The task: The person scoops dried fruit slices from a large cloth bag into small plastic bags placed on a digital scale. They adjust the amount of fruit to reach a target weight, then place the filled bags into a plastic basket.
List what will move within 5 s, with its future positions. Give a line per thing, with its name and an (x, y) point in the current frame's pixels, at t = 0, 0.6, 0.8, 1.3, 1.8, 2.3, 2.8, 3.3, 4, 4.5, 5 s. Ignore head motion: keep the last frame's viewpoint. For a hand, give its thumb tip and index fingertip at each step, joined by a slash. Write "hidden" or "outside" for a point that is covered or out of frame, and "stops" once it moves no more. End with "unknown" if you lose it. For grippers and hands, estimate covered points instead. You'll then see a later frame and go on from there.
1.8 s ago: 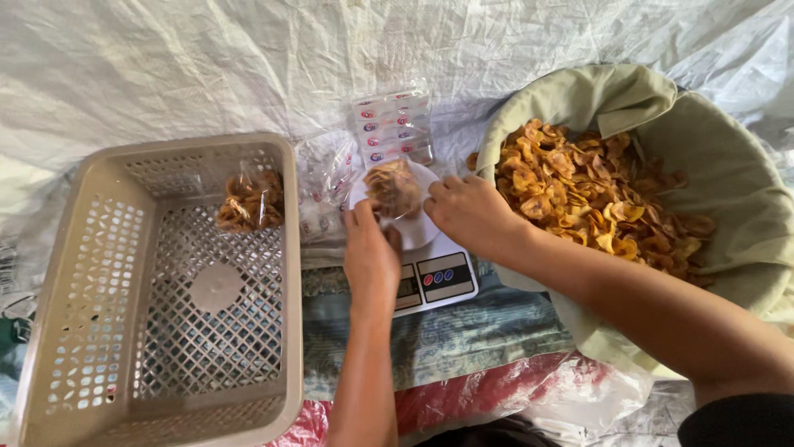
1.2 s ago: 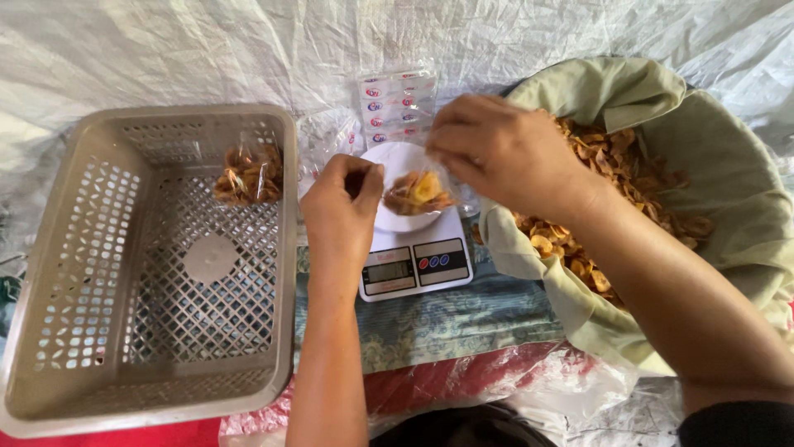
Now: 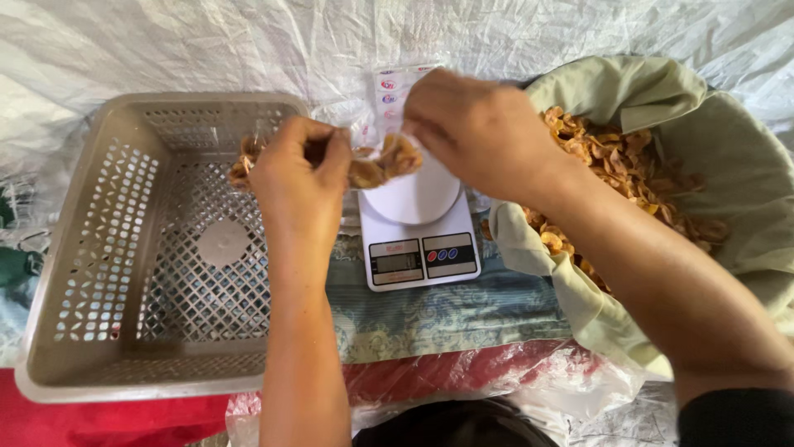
clear bag filled with fruit slices: (382, 161) (234, 167) (238, 180) (259, 192) stops
small clear plastic bag: hidden hidden hidden hidden hidden hidden hidden hidden hidden (413, 87) (434, 85)
left hand: (341, 132)/(332, 139) (170, 127)/(172, 137) (188, 150)/(183, 161) (196, 114)/(177, 119) (400, 82)/(396, 77) (404, 107)/(418, 86) (414, 120)/(414, 123) (407, 124)/(410, 120) (409, 123)/(411, 117) (410, 125)/(413, 119) (411, 110)/(400, 89)
right hand: (407, 131)/(409, 118) (247, 126)/(253, 117) (250, 151)/(254, 147) (341, 95)/(332, 87) (445, 90)/(444, 82) (441, 95)/(437, 90) (433, 92)/(438, 73) (426, 110)/(423, 85) (434, 84)/(438, 80) (430, 107)/(430, 80) (444, 45)/(441, 44)

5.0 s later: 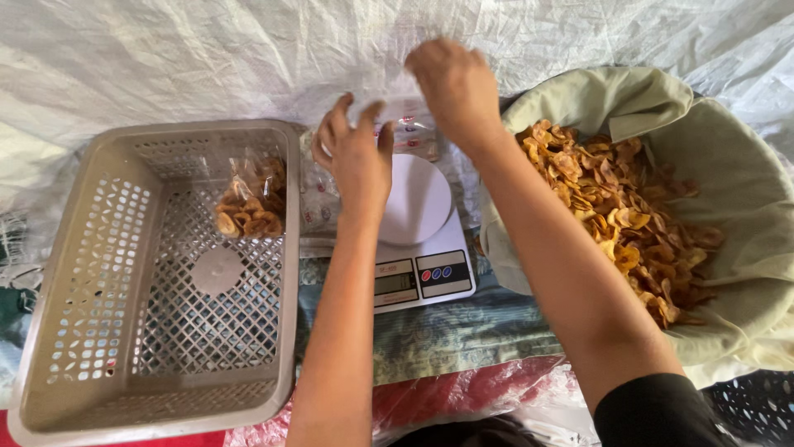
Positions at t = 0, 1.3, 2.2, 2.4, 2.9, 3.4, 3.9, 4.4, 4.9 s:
small clear plastic bag: (412, 104) (444, 212) (435, 204) (440, 208) (440, 197) (436, 192) (443, 193) (451, 204) (467, 196)
left hand: (392, 130)/(379, 109) (434, 183)/(434, 186) (424, 191)/(413, 174) (424, 191)/(414, 169) (419, 189)/(416, 177) (421, 192)/(410, 181) (433, 196)/(421, 184) (430, 193)/(437, 186) (467, 204)/(461, 200)
right hand: (418, 66)/(416, 65) (450, 191)/(447, 189) (433, 203)/(439, 178) (446, 193)/(444, 180) (457, 179)/(456, 171) (462, 179)/(453, 165) (465, 176)/(464, 161) (471, 182)/(467, 170) (469, 198)/(471, 161)

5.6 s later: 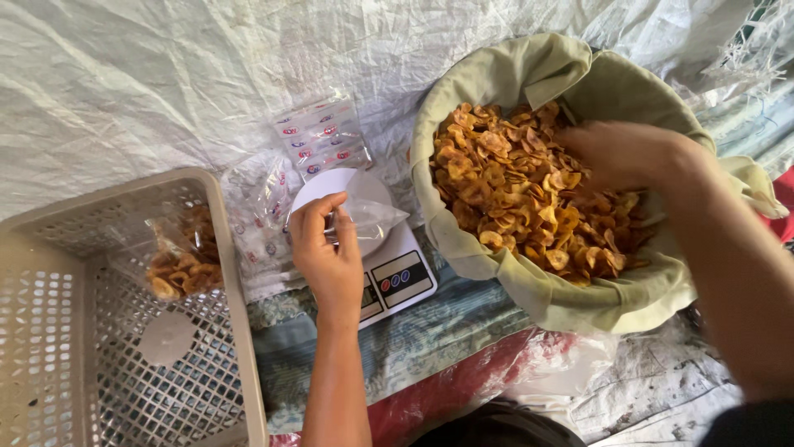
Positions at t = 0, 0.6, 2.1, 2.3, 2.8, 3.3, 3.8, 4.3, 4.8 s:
small clear plastic bag: (368, 220) (365, 222) (362, 224) (359, 216) (360, 213) (357, 213) (358, 216) (359, 217) (354, 226)
pinch of dried fruit slices: hidden hidden hidden hidden hidden hidden (502, 159) (496, 154) (339, 217)
left hand: (342, 213)/(342, 199) (348, 208)/(348, 197) (351, 209)/(345, 200) (342, 213)/(344, 196) (345, 207)/(339, 201) (327, 207)/(325, 203) stops
right hand: (572, 203)/(554, 138) (591, 227)/(589, 158) (483, 166)/(473, 122) (455, 159)/(439, 118) (451, 142)/(438, 107) (499, 152)/(505, 151) (492, 185)/(493, 159) (492, 154)/(492, 149) (351, 220)/(340, 215)

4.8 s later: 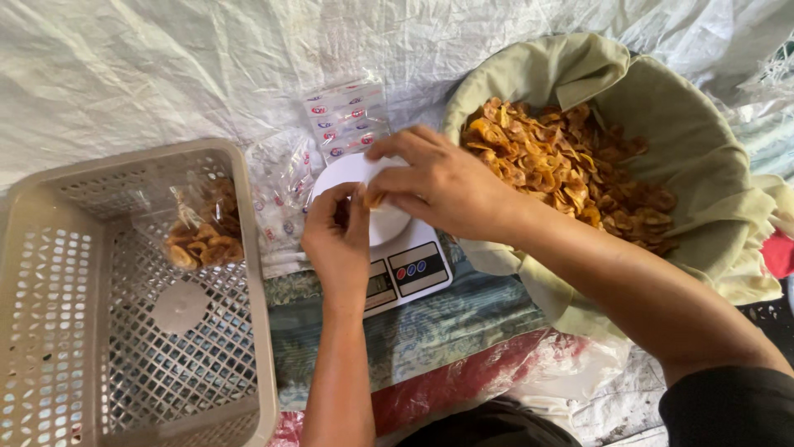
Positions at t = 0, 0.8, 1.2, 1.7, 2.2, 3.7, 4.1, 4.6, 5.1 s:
small clear plastic bag: (382, 209) (375, 201) (374, 190) (378, 197) (346, 169) (404, 201) (398, 204) (359, 200) (363, 202)
pinch of dried fruit slices: (373, 196) (368, 195) (371, 162) (371, 191) (328, 168) (403, 220) (394, 221) (359, 212) (364, 215)
left hand: (361, 192)/(357, 189) (351, 185)/(352, 173) (372, 196)/(362, 177) (344, 192)/(343, 176) (308, 187)/(350, 164) (371, 191)/(394, 172) (366, 196)/(382, 168) (329, 188)/(358, 183) (338, 189)/(367, 185)
right hand: (385, 201)/(375, 194) (383, 193)/(374, 185) (391, 173)/(384, 164) (410, 207)/(403, 191) (391, 169)/(387, 151) (419, 199)/(421, 192) (416, 184)/(402, 173) (507, 168)/(506, 154) (518, 162)/(514, 152)

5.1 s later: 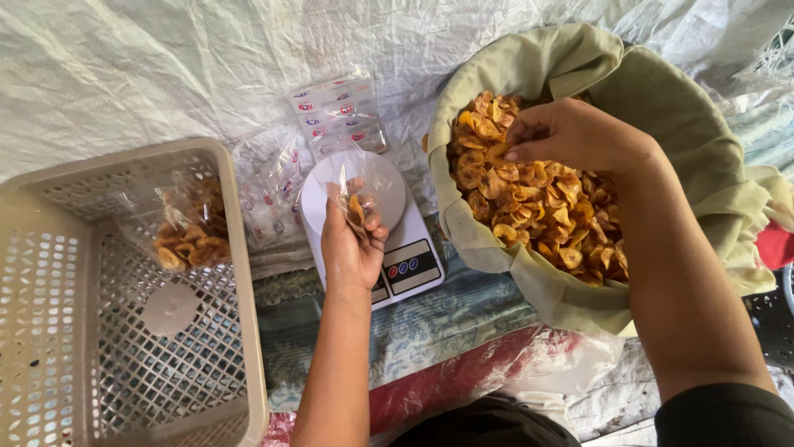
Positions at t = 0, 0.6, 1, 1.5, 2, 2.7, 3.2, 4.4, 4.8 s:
small clear plastic bag: (355, 201) (377, 207) (384, 201) (381, 214) (351, 202) (353, 206) (356, 205) (383, 209) (389, 202)
pinch of dried fruit slices: (356, 214) (373, 219) (378, 221) hidden hidden hidden hidden hidden hidden
pinch of dried fruit slices: (501, 153) (464, 143) (404, 193) (381, 209) hidden hidden hidden hidden hidden
pinch of dried fruit slices: hidden hidden hidden hidden hidden hidden (514, 158) (376, 201) (387, 187)
left hand: (329, 188)/(359, 184) (344, 188)/(370, 189) (344, 192)/(371, 185) (348, 192)/(376, 183) (318, 195)/(349, 176) (318, 191)/(352, 184) (320, 191)/(357, 186) (348, 190)/(391, 192) (364, 191)/(400, 190)
right hand: (511, 158)/(507, 148) (478, 142)/(475, 129) (409, 191)/(425, 176) (367, 186)/(383, 173) (489, 183)/(487, 147) (506, 178)/(507, 152) (521, 161)/(519, 154) (383, 189)/(368, 175) (400, 163)/(393, 154)

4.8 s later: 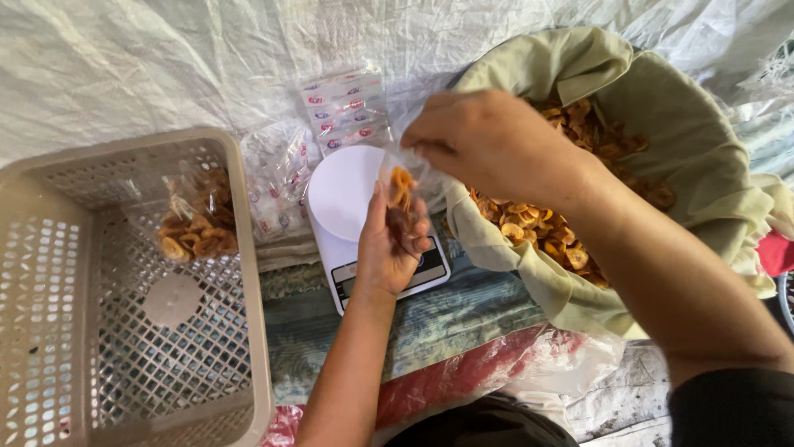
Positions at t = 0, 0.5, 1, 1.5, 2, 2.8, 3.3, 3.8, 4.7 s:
small clear plastic bag: (402, 199) (365, 188) (381, 196) stops
pinch of dried fruit slices: (401, 184) (364, 186) (375, 193) stops
pinch of dried fruit slices: hidden hidden hidden hidden (513, 170) (539, 133) (554, 130) (532, 153) (532, 138)
left hand: (375, 187)/(410, 188) (347, 186)/(370, 183) (357, 188)/(378, 187) stops
right hand: (419, 159)/(410, 150) (539, 110)/(539, 109) (523, 145)/(513, 141) (527, 170)/(518, 156) (511, 189)/(510, 161) (544, 143)/(539, 135) (565, 140)/(563, 128) (537, 161)/(532, 153) (534, 147)/(529, 125)

